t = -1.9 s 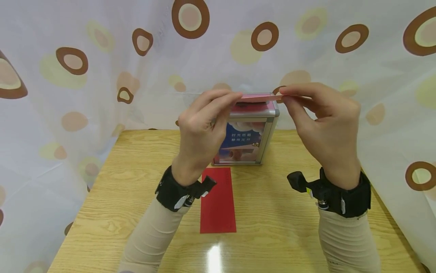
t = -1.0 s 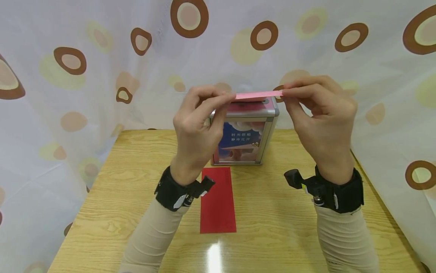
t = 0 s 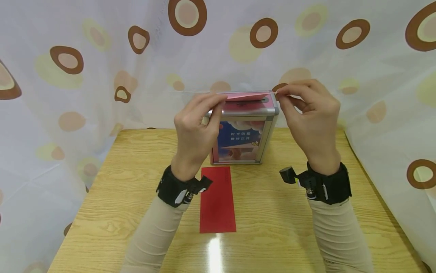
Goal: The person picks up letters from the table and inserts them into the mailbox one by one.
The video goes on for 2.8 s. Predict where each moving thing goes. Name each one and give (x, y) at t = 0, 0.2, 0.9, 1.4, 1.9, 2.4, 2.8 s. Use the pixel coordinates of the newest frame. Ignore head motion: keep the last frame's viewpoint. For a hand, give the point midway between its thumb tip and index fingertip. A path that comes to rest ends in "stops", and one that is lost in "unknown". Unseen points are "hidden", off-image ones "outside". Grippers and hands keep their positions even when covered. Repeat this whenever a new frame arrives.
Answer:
right hand: (282, 95) (281, 96) (276, 98) (273, 98) (271, 99) (269, 100) unknown

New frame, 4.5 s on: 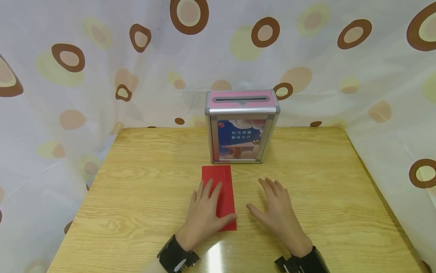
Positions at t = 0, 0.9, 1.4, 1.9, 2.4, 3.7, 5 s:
red envelope: (219, 197) (224, 201) (232, 205) (232, 207) (233, 206) (234, 208) (228, 187)
left hand: (233, 196) (232, 211) (239, 217) (239, 217) (239, 219) (237, 221) (221, 192)
right hand: (258, 191) (262, 199) (260, 200) (252, 185) (248, 183) (250, 183) (248, 165)

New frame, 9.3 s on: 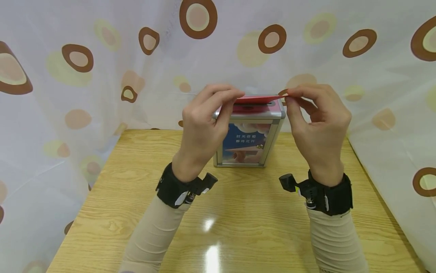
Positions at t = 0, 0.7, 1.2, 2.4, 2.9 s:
left hand: (244, 96) (240, 101) (238, 102) (237, 108) (239, 109)
right hand: (290, 97) (289, 99) (286, 100) (280, 106) (277, 105)

